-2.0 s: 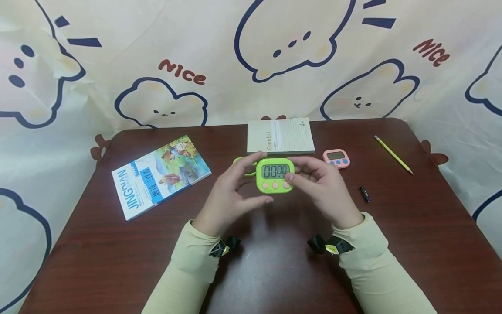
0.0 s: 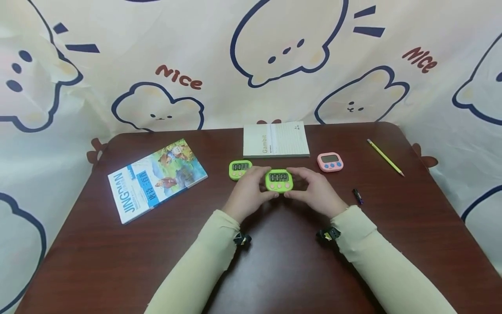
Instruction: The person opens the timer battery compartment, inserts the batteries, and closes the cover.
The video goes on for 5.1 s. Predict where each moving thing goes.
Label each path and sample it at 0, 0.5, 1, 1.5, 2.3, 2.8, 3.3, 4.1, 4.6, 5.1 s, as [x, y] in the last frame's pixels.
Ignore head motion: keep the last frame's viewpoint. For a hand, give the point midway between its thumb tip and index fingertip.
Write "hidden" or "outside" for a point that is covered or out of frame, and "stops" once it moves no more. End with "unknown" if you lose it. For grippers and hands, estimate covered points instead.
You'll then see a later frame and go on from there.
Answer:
green digital timer: [278, 181] [283, 171] [281, 167] stops
left hand: [269, 181] [273, 169] [271, 166] unknown
right hand: [281, 181] [284, 170] [281, 167] [280, 167] [281, 164] [281, 164] [281, 164] [282, 163] [296, 164] [320, 159]

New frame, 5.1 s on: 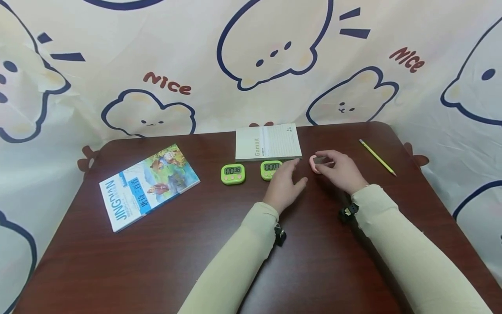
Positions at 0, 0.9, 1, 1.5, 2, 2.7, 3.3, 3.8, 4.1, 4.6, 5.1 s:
pink digital timer: [320, 163] [322, 163] [321, 163] [322, 164] [321, 166] [308, 175] [283, 187] [268, 194] stops
left hand: [298, 168] [311, 169] [311, 170] [311, 167] [310, 167] [297, 176] [274, 189] [258, 197] stops
right hand: [311, 160] [325, 163] [325, 163] [325, 164] [324, 167] [310, 178] [286, 191] [269, 196] stops

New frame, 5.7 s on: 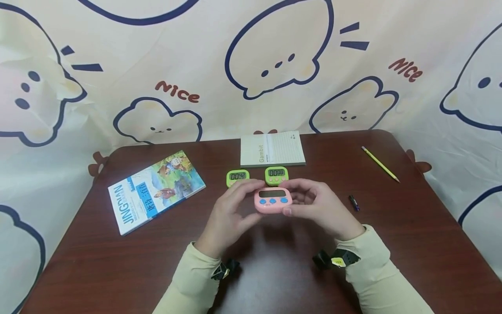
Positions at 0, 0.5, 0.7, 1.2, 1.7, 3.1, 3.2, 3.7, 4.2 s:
left hand: [261, 200] [261, 204] [261, 204] [256, 202] [256, 202] [261, 200] [261, 201] [266, 206] [270, 209]

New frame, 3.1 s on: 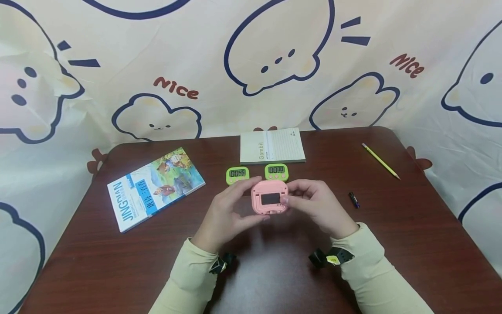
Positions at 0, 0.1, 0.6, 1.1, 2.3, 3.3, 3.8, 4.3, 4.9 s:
pink digital timer: [270, 197] [270, 197] [274, 202] [278, 205] [279, 205] [266, 196] stops
pink battery cover: [270, 185] [270, 185] [274, 189] [276, 192] [278, 191] [291, 176] [300, 176] [296, 190] [294, 203]
left hand: [260, 198] [260, 199] [266, 203] [270, 207] [273, 209] [257, 198] stops
right hand: [275, 197] [275, 196] [273, 187] [271, 191] [271, 191] [289, 177] [297, 179] [295, 192] [294, 202]

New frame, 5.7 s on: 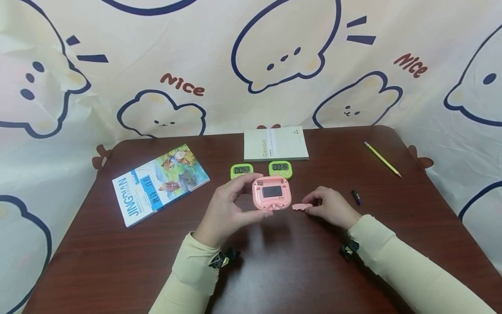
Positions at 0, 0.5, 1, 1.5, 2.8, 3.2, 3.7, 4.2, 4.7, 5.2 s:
small black battery: [357, 197] [357, 197] [357, 197] hidden [353, 190] [345, 181] [318, 176] [290, 176] [276, 182] [279, 182]
right hand: [300, 207] [300, 207] [309, 202] [332, 196] [351, 194] [342, 185] [314, 178] [289, 177] [279, 178] [284, 176]

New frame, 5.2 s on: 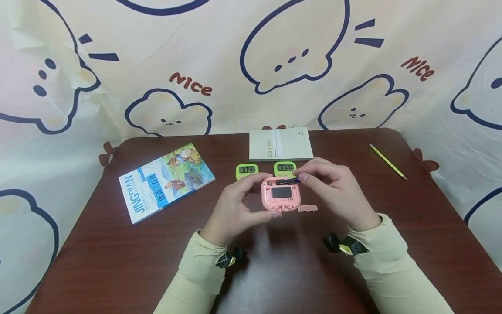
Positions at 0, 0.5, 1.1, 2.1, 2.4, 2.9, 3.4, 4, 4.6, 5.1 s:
pink battery cover: [307, 208] [307, 208] [307, 208] [307, 208] [307, 208] [308, 207] [306, 194] [304, 175] [287, 178] [286, 182]
right hand: [292, 176] [285, 179] [285, 180] [298, 190] [304, 199] [308, 209] [301, 195] [303, 176] [286, 177] [283, 180]

